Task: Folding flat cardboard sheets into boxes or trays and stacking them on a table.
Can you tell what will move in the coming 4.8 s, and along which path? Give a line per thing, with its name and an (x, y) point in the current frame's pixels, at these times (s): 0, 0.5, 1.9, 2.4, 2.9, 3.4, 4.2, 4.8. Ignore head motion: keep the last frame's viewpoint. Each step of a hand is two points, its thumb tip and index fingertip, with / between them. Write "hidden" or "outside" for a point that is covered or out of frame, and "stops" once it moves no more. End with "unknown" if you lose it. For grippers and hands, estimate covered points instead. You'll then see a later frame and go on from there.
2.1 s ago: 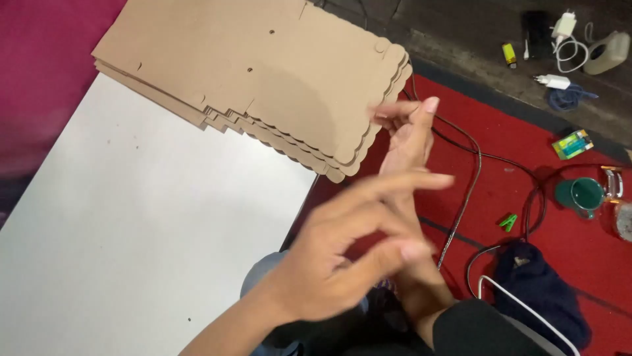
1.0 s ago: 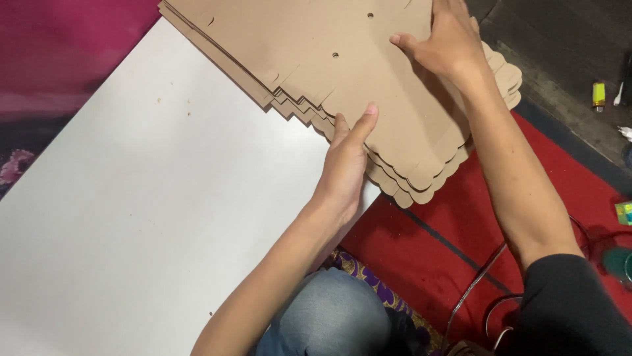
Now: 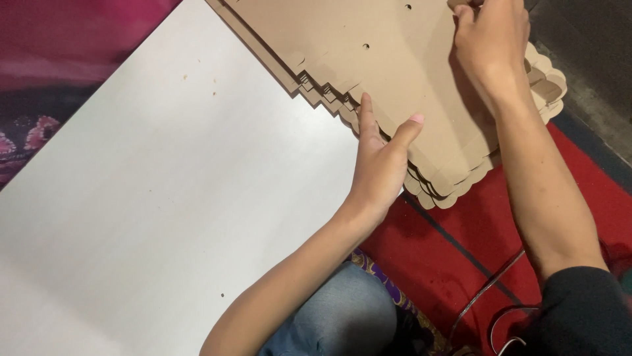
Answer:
scalloped cardboard box blank: (387, 30) (379, 28) (358, 45) (340, 63) (344, 89) (219, 203) (179, 253) (188, 255)
left hand: (416, 120)/(364, 99) (422, 125)/(375, 94) (290, 107)/(292, 98) (286, 139)/(278, 114) (291, 186)/(244, 141) (255, 300)/(254, 306) (208, 266)/(175, 237) (184, 213)/(149, 191)
right hand: (467, 9)/(465, 5) outside outside (420, 69)/(425, 4) (396, 54)/(413, 22) (222, 155)/(204, 120) (224, 215)/(212, 170) (224, 204)/(215, 168)

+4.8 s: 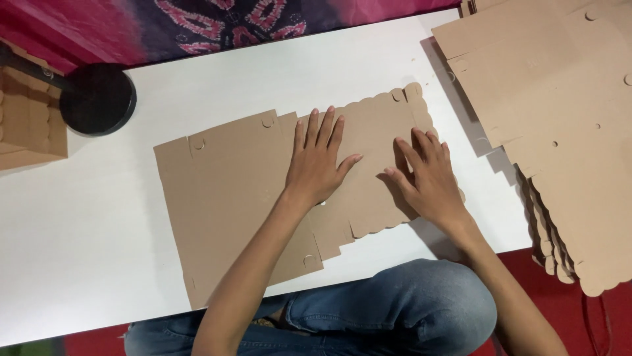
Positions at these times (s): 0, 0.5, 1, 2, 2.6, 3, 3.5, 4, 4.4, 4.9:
scalloped cardboard box blank: (314, 184) (306, 185) (303, 189) (303, 189) (303, 189) (303, 189) (305, 189) (306, 187) (255, 200) (257, 205)
stack of flat cardboard blanks: (573, 133) (573, 133) (573, 133) outside outside (479, 187) stops
left hand: (361, 154)/(342, 120) (358, 155)/(341, 120) (425, 131)/(401, 100) (574, 131)/(524, 92) outside/(537, 90) (436, 171)/(424, 125) (329, 178)/(314, 149) (323, 174)/(311, 148) (175, 168)/(152, 187) (249, 186)/(239, 158)
right hand: (388, 170)/(398, 140) (386, 122)/(397, 92) (440, 145)/(443, 131) outside outside (622, 179)/outside (431, 147)/(442, 132) (411, 143)/(400, 137) (288, 251)/(285, 213) (300, 221)/(304, 176)

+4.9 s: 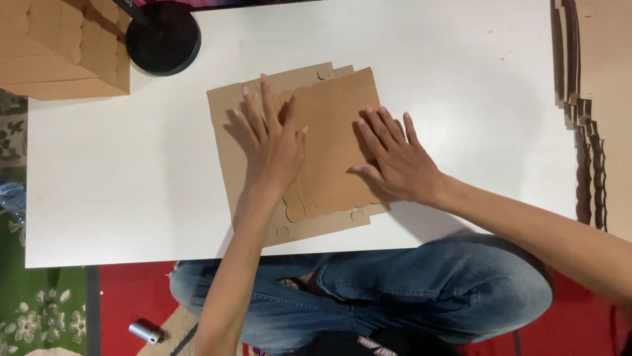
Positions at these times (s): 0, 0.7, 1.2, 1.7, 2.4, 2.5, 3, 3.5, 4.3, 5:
left hand: (304, 125)/(296, 96) (351, 101)/(356, 77) (352, 91)/(348, 62) (350, 92)/(345, 62) (349, 85)/(347, 61) (349, 86)/(348, 60) (351, 84)/(346, 67) (354, 90)/(353, 62) (358, 83)/(349, 74) (353, 89)/(349, 64)
right hand: (353, 166)/(359, 121) (364, 117)/(365, 84) (366, 107)/(366, 72) (368, 99)/(369, 68) (384, 118)/(377, 85) (393, 128)/(383, 97) (351, 44)/(349, 5) (370, 99)/(362, 75) (348, 20)/outside (391, 116)/(373, 85)

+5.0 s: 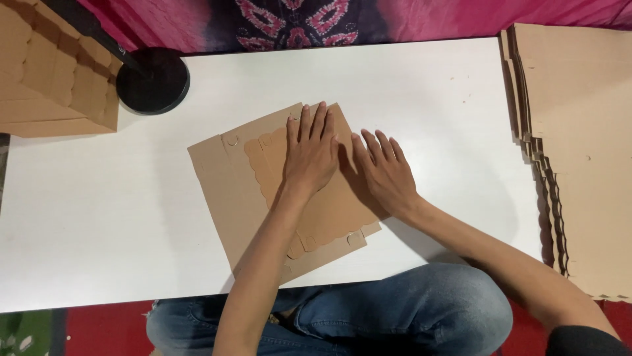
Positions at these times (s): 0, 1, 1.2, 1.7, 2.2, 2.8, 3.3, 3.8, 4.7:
right hand: (369, 163)/(352, 135) (366, 182)/(351, 157) (346, 163)/(347, 134) (333, 161)/(338, 127) (335, 172)/(342, 137) (343, 190)/(351, 150) (347, 188)/(350, 148) (332, 167)/(342, 129) (329, 153)/(336, 119)

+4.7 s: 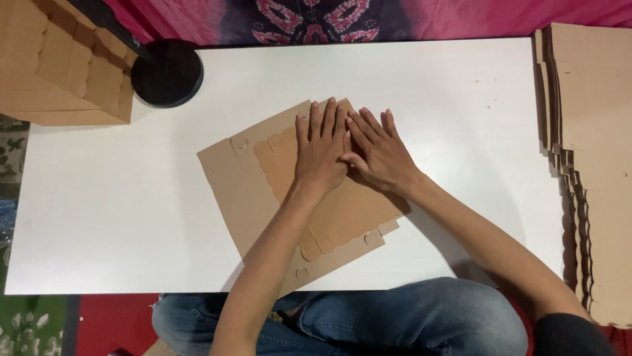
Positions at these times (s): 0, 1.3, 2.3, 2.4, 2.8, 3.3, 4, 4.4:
right hand: (340, 156)/(348, 120) (344, 134)/(354, 104) (384, 212)/(384, 173) (370, 185)/(372, 150) (360, 164)/(361, 131) (394, 219)/(390, 183) (367, 156)/(365, 129) (406, 230)/(400, 196)

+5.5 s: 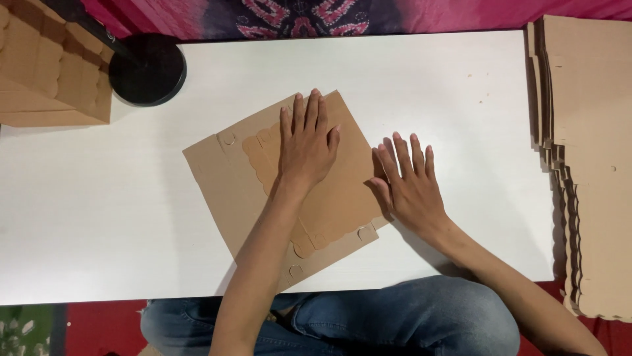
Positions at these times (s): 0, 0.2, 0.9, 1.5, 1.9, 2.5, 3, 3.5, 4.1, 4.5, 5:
scalloped cardboard box blank: (292, 186) (295, 187) (303, 193) (303, 193) (304, 193) (304, 194) (306, 191) stops
left hand: (336, 128)/(323, 102) (337, 128)/(324, 103) (347, 142)/(341, 112) (347, 141)/(340, 117) (348, 135)/(334, 119) (344, 135)/(339, 111) (339, 135)/(335, 112) (340, 135)/(340, 110) stops
right hand: (374, 182)/(378, 146) (350, 122)/(356, 107) (356, 142)/(363, 141) (337, 89)/(343, 89) (335, 68)/(338, 66) (383, 157)/(379, 145) (353, 76)/(354, 69) (388, 169)/(388, 164) (351, 60)/(351, 56) (393, 160)/(395, 156) (356, 69)/(356, 67)

